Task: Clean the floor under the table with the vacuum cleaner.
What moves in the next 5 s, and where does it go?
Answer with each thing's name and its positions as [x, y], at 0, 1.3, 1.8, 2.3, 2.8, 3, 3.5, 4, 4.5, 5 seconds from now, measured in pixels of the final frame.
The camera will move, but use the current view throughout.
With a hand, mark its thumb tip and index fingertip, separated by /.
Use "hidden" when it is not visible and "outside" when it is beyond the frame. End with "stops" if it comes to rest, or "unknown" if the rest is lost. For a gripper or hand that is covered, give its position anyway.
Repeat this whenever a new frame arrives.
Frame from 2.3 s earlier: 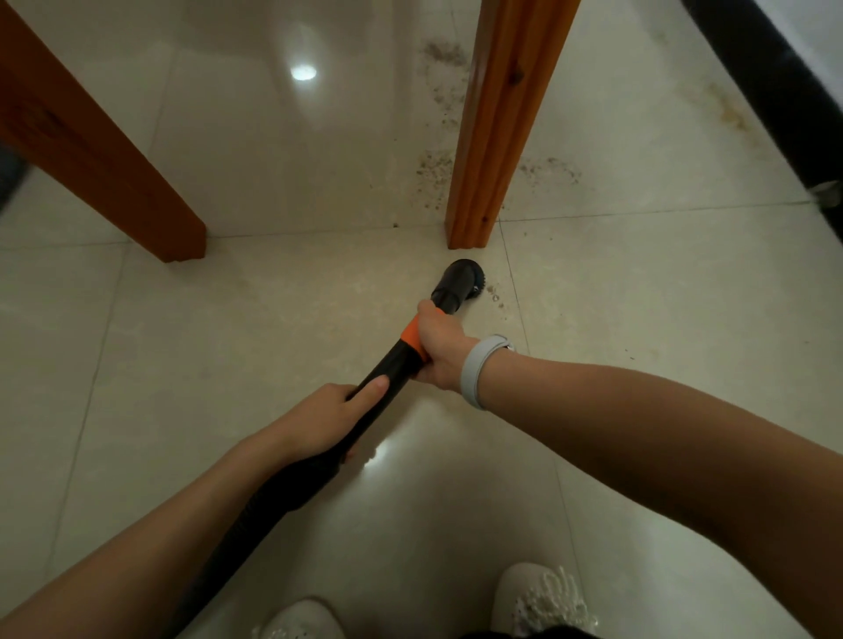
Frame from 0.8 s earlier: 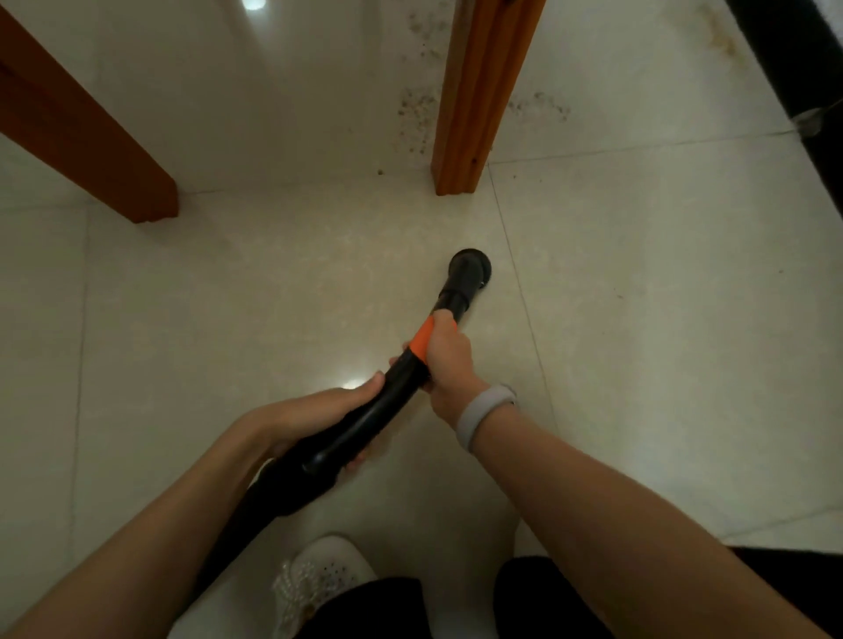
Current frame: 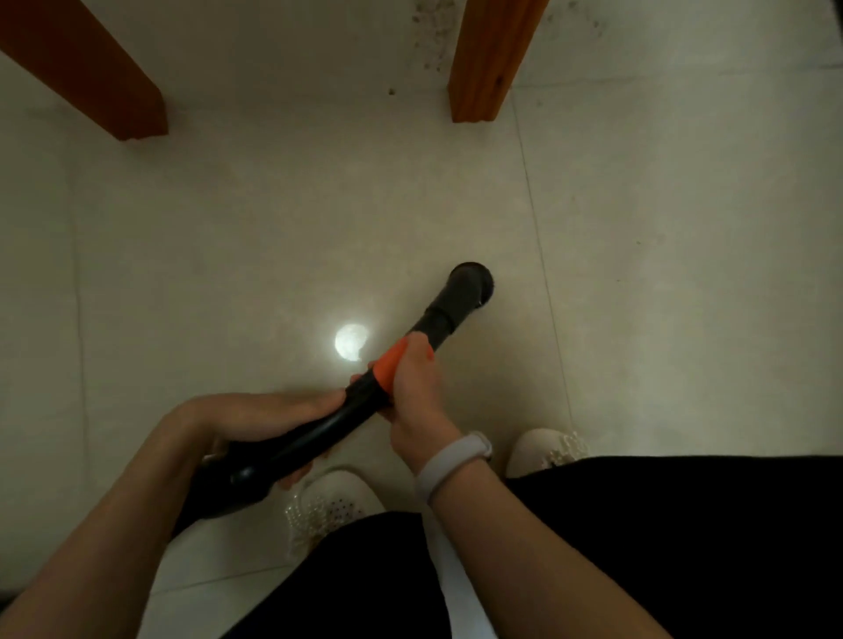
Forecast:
black and orange vacuum wand with hose: [375, 382] [588, 312] [565, 240] [575, 137] [536, 177] [477, 197] [374, 145] [370, 101] [396, 123] [374, 85]
left hand: [361, 392]/[324, 449] [580, 318]/[525, 354] [564, 250]/[534, 301] [599, 150]/[575, 196] [565, 189]/[526, 240] [505, 204]/[468, 262] [389, 147]/[375, 213] [378, 106]/[377, 163] [401, 122]/[396, 176] [385, 90]/[382, 144]
right hand: [400, 340]/[385, 353] [611, 286]/[598, 294] [569, 206]/[561, 219] [563, 91]/[551, 117] [522, 141]/[513, 166] [468, 158]/[456, 192] [362, 103]/[360, 125] [360, 53]/[360, 91] [402, 70]/[394, 117] [367, 22]/[366, 72]

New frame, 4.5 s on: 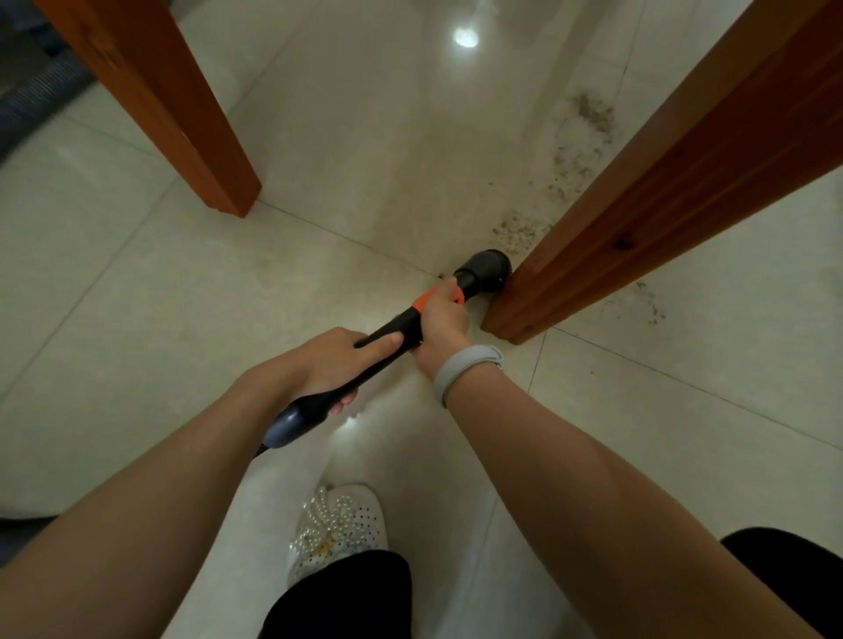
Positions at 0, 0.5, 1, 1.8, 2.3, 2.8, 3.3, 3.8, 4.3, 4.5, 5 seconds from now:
black and orange vacuum wand with hose: [412, 320] [414, 279] [373, 403] [557, 446] [564, 416] [622, 394] [652, 389] [693, 502] [583, 597] outside [650, 541]
left hand: [403, 335]/[383, 367] [410, 297]/[389, 331] [366, 438]/[333, 473] [566, 479]/[518, 504] [569, 439]/[537, 464] [637, 412]/[601, 434] [676, 405]/[621, 430] [731, 535]/[659, 559] [677, 627]/outside outside [693, 561]/[646, 607]
right hand: [445, 280]/[425, 304] [436, 231]/[423, 258] [400, 352]/[380, 372] [592, 401]/[556, 414] [593, 364]/[568, 384] [658, 362]/[626, 372] [681, 354]/[647, 365] [708, 459]/[682, 471] [588, 524]/[564, 544] [573, 562]/[545, 576] [653, 483]/[624, 498]

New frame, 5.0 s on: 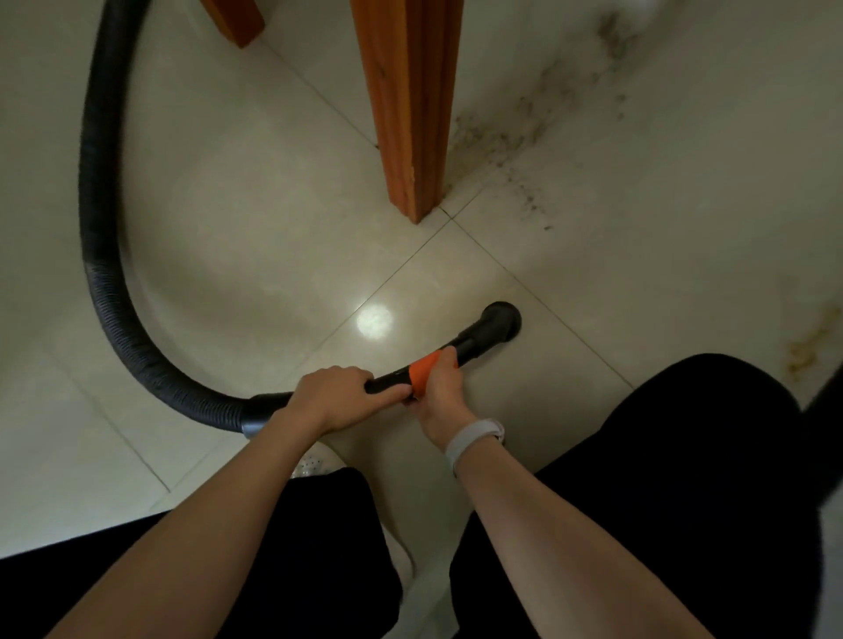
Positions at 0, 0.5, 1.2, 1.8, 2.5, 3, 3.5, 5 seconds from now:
black and orange vacuum wand with hose: [407, 378] [494, 295] [448, 273] [500, 260] [544, 227] [555, 210] [486, 250] [429, 306]
left hand: [411, 387]/[366, 404] [476, 306]/[440, 328] [435, 281]/[415, 318] [496, 268]/[472, 308] [547, 279]/[536, 294] [557, 239]/[540, 261] [491, 246]/[475, 284] [439, 282]/[433, 319]
right hand: [439, 347]/[428, 362] [524, 256]/[512, 278] [463, 277]/[489, 271] [495, 234]/[512, 259] [522, 200]/[528, 209] [538, 174]/[550, 187] [502, 201]/[495, 220] [434, 254]/[433, 277]

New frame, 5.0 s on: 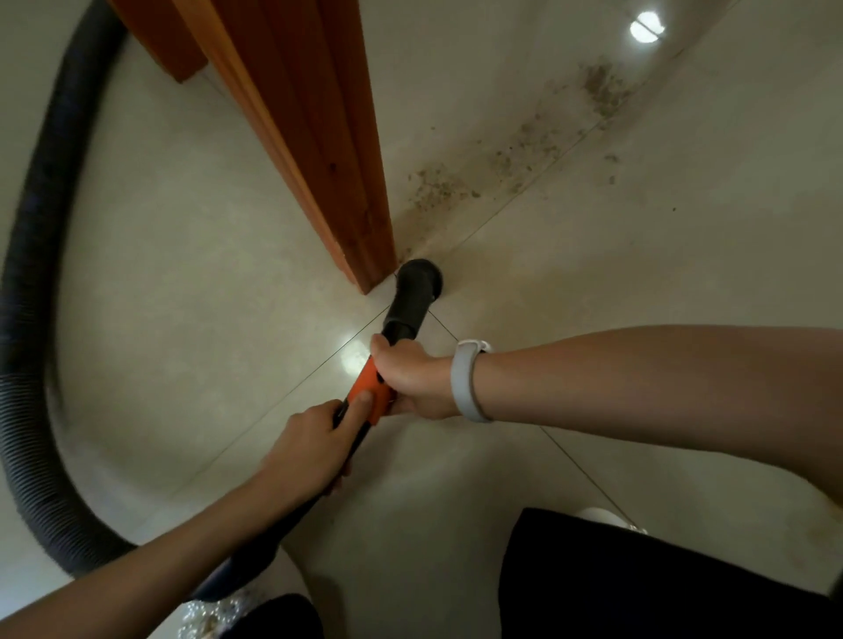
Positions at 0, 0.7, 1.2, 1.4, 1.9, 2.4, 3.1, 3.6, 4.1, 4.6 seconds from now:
black and orange vacuum wand with hose: [362, 411] [424, 295] [444, 340] [438, 332] [420, 262] [461, 320] [522, 324] [545, 329] [531, 319] [463, 226]
left hand: [370, 387]/[364, 433] [430, 303]/[434, 343] [442, 349]/[441, 388] [436, 341]/[436, 382] [418, 266]/[433, 319] [463, 324]/[464, 369] [412, 361]/[364, 301] [410, 370]/[366, 303] [437, 339]/[417, 322] [485, 285]/[467, 301]
right hand: [376, 340]/[377, 365] [395, 239]/[409, 256] [432, 272]/[440, 291] [424, 266]/[433, 283] [403, 225]/[406, 242] [440, 280]/[444, 298] [479, 302]/[484, 315] [496, 311]/[504, 327] [496, 290]/[504, 303] [427, 178]/[437, 200]

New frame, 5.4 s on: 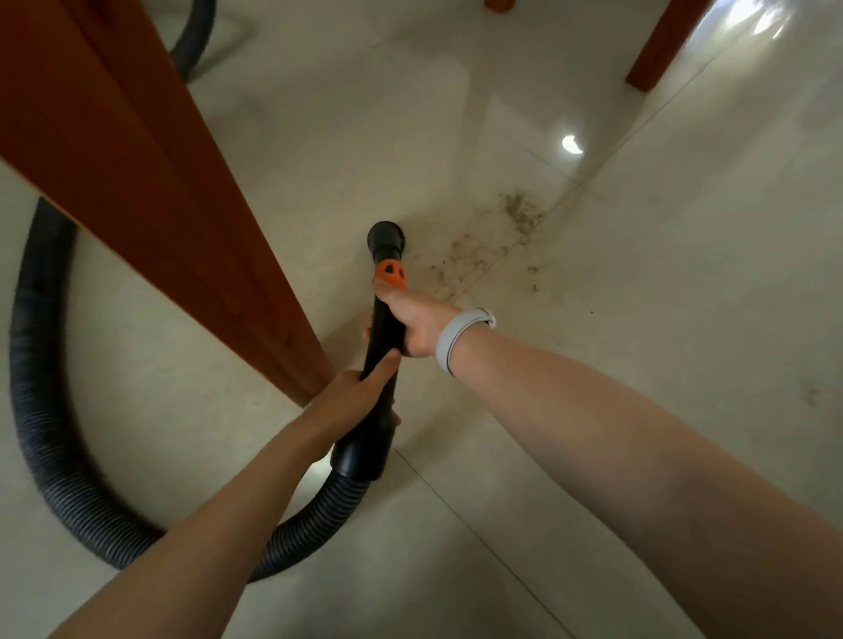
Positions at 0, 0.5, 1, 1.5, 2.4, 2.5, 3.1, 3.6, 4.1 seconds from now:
black and orange vacuum wand with hose: [387, 316] [390, 390] [388, 409] [346, 349] [356, 441] [346, 449] [392, 449] [434, 385] [481, 358]
left hand: [402, 351]/[399, 397] [392, 432]/[376, 484] [386, 455]/[368, 500] [355, 388]/[356, 437] [364, 463]/[347, 507] [354, 467]/[339, 512] [394, 464]/[384, 506] [432, 402]/[422, 438] [479, 372]/[461, 407]
right hand: [370, 285]/[373, 309] [376, 359]/[377, 381] [379, 368]/[387, 384] [333, 316]/[330, 350] [352, 383]/[357, 403] [338, 388]/[347, 410] [389, 383]/[395, 407] [432, 337]/[432, 353] [483, 314]/[474, 333]

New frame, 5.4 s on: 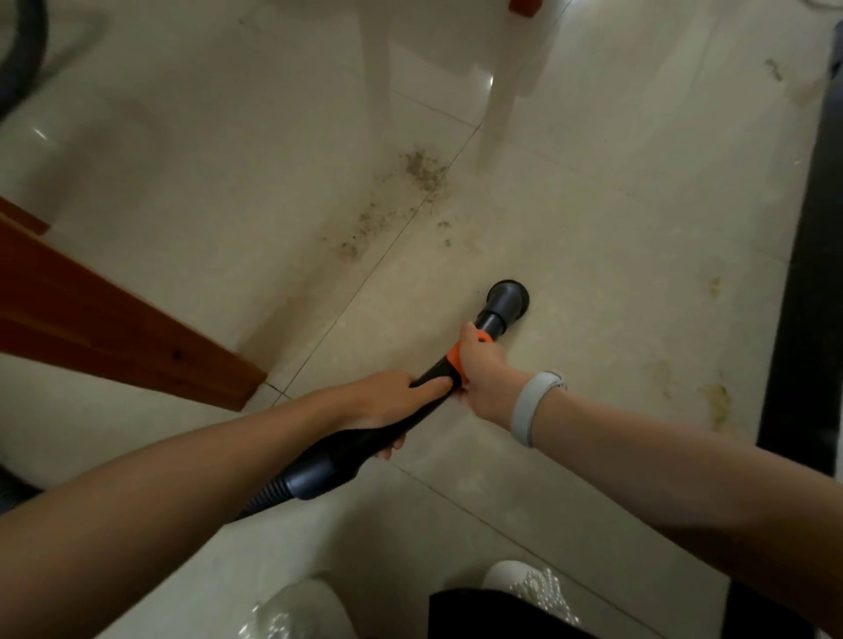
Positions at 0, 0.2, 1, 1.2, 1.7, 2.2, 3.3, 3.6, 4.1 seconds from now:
black and orange vacuum wand with hose: [445, 373] [424, 362] [431, 298] [420, 275] [354, 352] [312, 340] [320, 304] [320, 288] [350, 304]
left hand: [451, 378]/[422, 412] [425, 372]/[404, 403] [422, 325]/[412, 362] [410, 300]/[402, 336] [344, 375]/[345, 405] [310, 356]/[314, 389] [316, 319]/[320, 353] [315, 297]/[319, 334] [344, 316]/[344, 351]
right hand: [460, 328]/[465, 347] [434, 318]/[442, 337] [420, 263]/[427, 280] [414, 244]/[415, 258] [344, 304]/[361, 321] [297, 291]/[309, 313] [307, 253]/[312, 285] [308, 246]/[318, 266] [345, 264]/[344, 282]

